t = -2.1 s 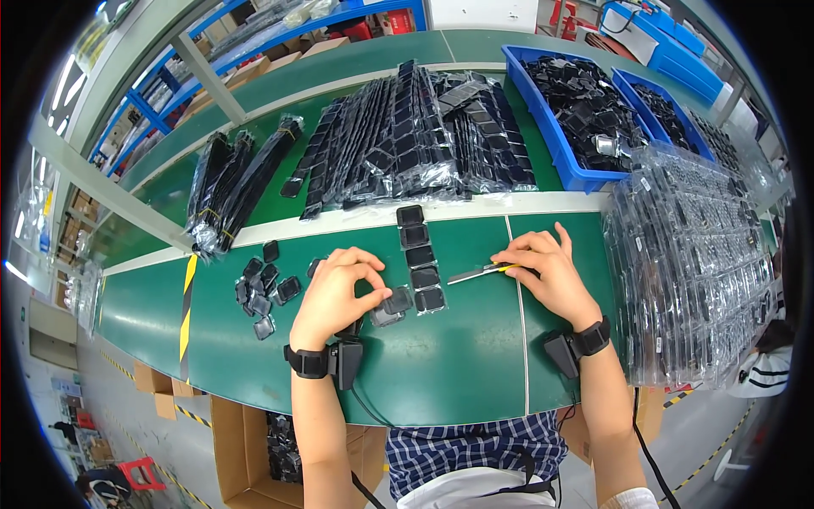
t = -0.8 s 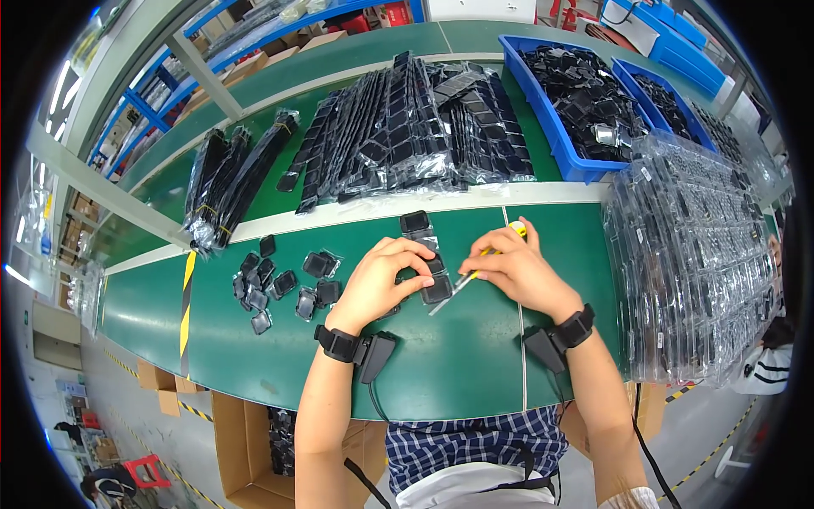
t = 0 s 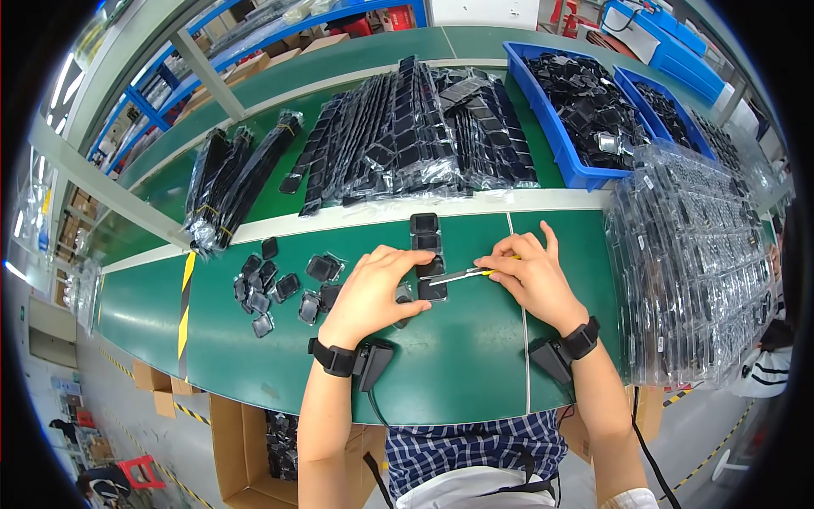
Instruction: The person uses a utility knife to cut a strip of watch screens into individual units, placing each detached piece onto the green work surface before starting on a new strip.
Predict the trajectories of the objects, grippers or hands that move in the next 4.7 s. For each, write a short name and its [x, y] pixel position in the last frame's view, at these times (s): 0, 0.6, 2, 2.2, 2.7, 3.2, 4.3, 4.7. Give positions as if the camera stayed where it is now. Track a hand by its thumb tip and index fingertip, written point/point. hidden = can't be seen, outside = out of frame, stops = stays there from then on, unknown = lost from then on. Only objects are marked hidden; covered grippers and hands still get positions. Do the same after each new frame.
yellow utility knife: [476, 272] [471, 275] [474, 279] [474, 286] [492, 279] [493, 282] [475, 309] [489, 260]
short strip of watch screens: [429, 256] [428, 257] [432, 262] [433, 263] [433, 266] [439, 272] [455, 255] [460, 246]
left hand: [425, 308]/[429, 260] [429, 278]/[425, 263] [434, 282]/[424, 273] [435, 284]/[425, 275] [433, 287]/[427, 274] [425, 276]/[422, 267] [435, 281]/[433, 231] [428, 274]/[426, 263]
right hand: [495, 275]/[481, 266] [480, 278]/[466, 271] [486, 287]/[470, 276] [482, 293]/[468, 281] [499, 281]/[487, 275] [506, 285]/[492, 277] [483, 317]/[467, 311] [502, 268]/[489, 252]

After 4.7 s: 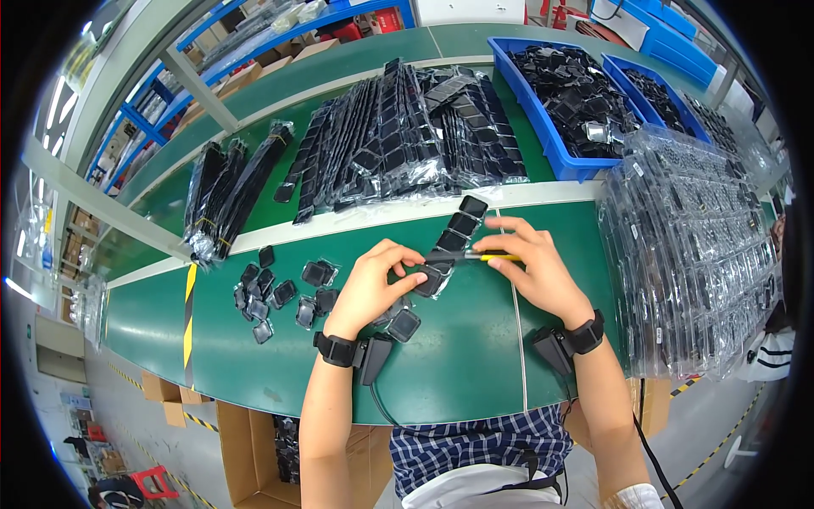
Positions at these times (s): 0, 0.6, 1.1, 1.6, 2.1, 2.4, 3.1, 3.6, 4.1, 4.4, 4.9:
yellow utility knife: [481, 257] [494, 246] [486, 274] [484, 282] [480, 278] [477, 276] [491, 260] [479, 274] [480, 268] [491, 270] [503, 272]
short strip of watch screens: [452, 244] [452, 253] [450, 259] [453, 255] [443, 254] [445, 254] [440, 254] [442, 256] [442, 256] [446, 260] [443, 263]
left hand: [420, 274]/[419, 263] [390, 293]/[389, 259] [438, 323]/[434, 257] [448, 311]/[444, 272] [443, 284]/[437, 271] [443, 282]/[437, 272] [433, 300]/[434, 249] [441, 278]/[437, 262] [441, 277]/[435, 264] [444, 281]/[438, 269] [438, 283]/[434, 273]
right hand: [494, 265]/[480, 249] [504, 255]/[495, 239] [498, 280]/[486, 268] [498, 287]/[483, 274] [495, 283]/[481, 272] [487, 280]/[475, 271] [507, 265]/[494, 252] [492, 277]/[480, 268] [491, 271]/[479, 264] [503, 277]/[491, 268] [515, 274]/[500, 267]

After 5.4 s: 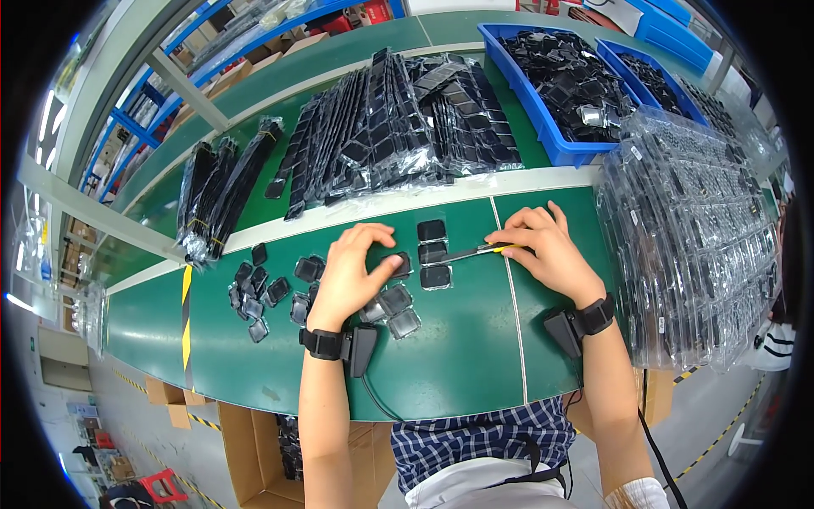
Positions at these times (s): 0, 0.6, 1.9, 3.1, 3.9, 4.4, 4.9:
yellow utility knife: [488, 249] [474, 262] [480, 263] [482, 254] [475, 266] stops
short strip of watch screens: [434, 253] [437, 254] [437, 263] [435, 266] [441, 272] stops
left hand: [400, 267]/[394, 242] [432, 269]/[427, 249] [435, 272]/[428, 262] [431, 303]/[429, 237] [436, 273]/[430, 251] [438, 304]/[440, 251] [433, 269]/[430, 259]
right hand: [507, 254]/[492, 244] [487, 264]/[472, 255] [493, 267]/[479, 260] [499, 260]/[484, 248] [490, 270]/[475, 259] stops

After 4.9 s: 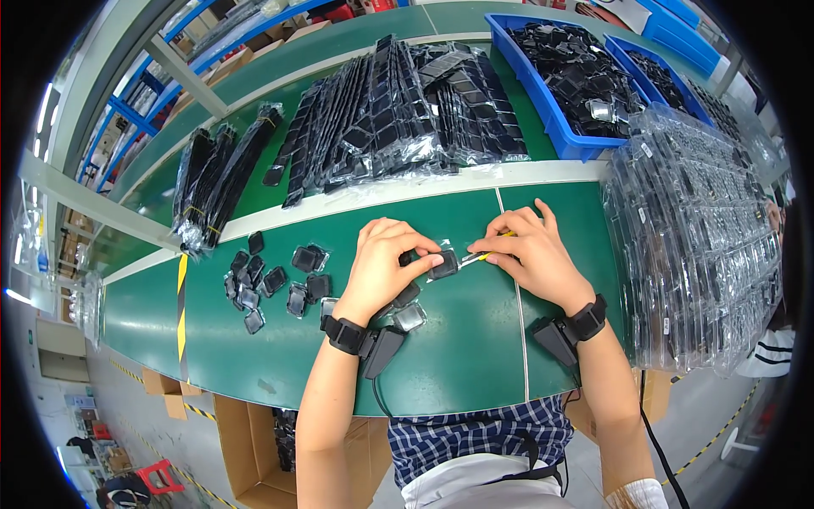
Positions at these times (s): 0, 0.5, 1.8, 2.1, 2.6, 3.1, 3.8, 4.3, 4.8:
yellow utility knife: [476, 257] [475, 255] [525, 218] [522, 217] [521, 220] [531, 214] [474, 256] stops
long strip of watch screens: hidden hidden hidden hidden [378, 101] [388, 123] [399, 177] [402, 179] [408, 184]
left hand: [435, 261]/[431, 251] [436, 267]/[433, 256] [334, 272]/[327, 255] [337, 268]/[337, 252] [384, 155]/[380, 131] [390, 180]/[392, 166] [433, 276]/[433, 256] [434, 260]/[428, 249] [435, 268]/[430, 256]
right hand: [490, 262]/[475, 252] [485, 260]/[471, 253] [537, 223]/[526, 213] [537, 223]/[525, 213] [534, 225]/[524, 215] [543, 219]/[533, 207] [489, 259]/[472, 248] [482, 257]/[467, 247] [481, 259]/[466, 251]

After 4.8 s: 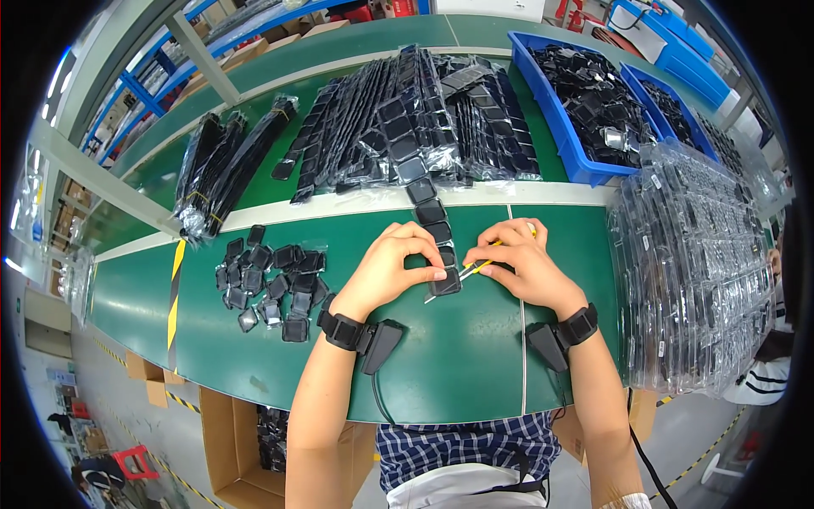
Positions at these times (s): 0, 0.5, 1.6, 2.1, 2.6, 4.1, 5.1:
yellow utility knife: [473, 268] [504, 254] [474, 269] [513, 258] [483, 263] [491, 259] [473, 263]
long strip of watch screens: [421, 192] [419, 194] [429, 192] [432, 196] [435, 204] stops
left hand: [440, 278]/[436, 266] [400, 265]/[396, 240] [439, 274]/[435, 263] [420, 263]/[416, 254] [443, 306]/[449, 253] [440, 300]/[444, 248] [438, 269]/[434, 261]
right hand: [485, 273]/[471, 264] [517, 263]/[507, 246] [480, 278]/[471, 263] [520, 270]/[512, 254] [493, 270]/[487, 256] [504, 267]/[496, 252] [479, 268]/[469, 258]

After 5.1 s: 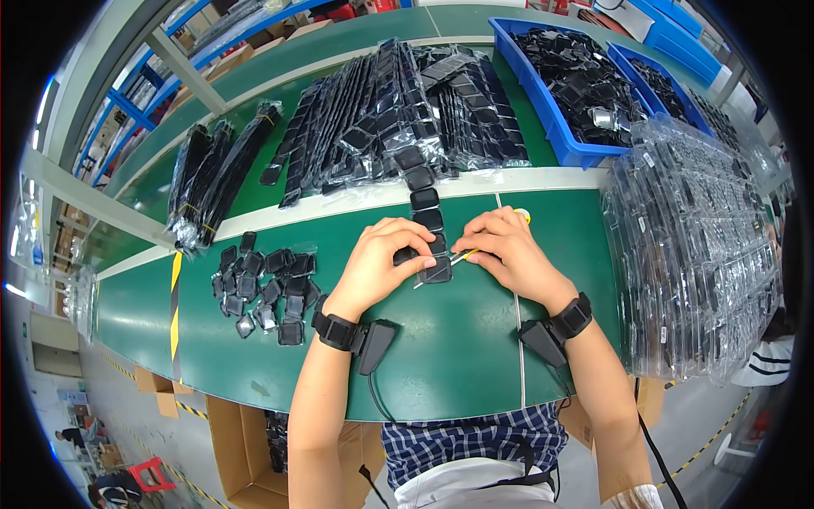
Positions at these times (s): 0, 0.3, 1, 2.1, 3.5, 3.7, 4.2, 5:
yellow utility knife: [464, 255] [495, 258] [476, 247] [470, 258] [487, 248] [483, 255] [481, 265] [480, 262]
long strip of watch screens: [424, 197] [424, 200] [426, 208] [426, 221] [429, 232] [440, 238] stops
left hand: [429, 264]/[424, 255] [425, 263]/[421, 255] [434, 293]/[438, 243] [429, 266]/[423, 254] [426, 293]/[427, 231] [439, 301]/[443, 247] [442, 271]/[438, 257] [448, 267]/[439, 257]
right hand: [471, 260]/[460, 250] [499, 266]/[487, 255] [489, 251]/[477, 238] [478, 264]/[465, 254] [503, 255]/[493, 240] [499, 259]/[487, 245] [492, 272]/[479, 259] [483, 273]/[474, 260]

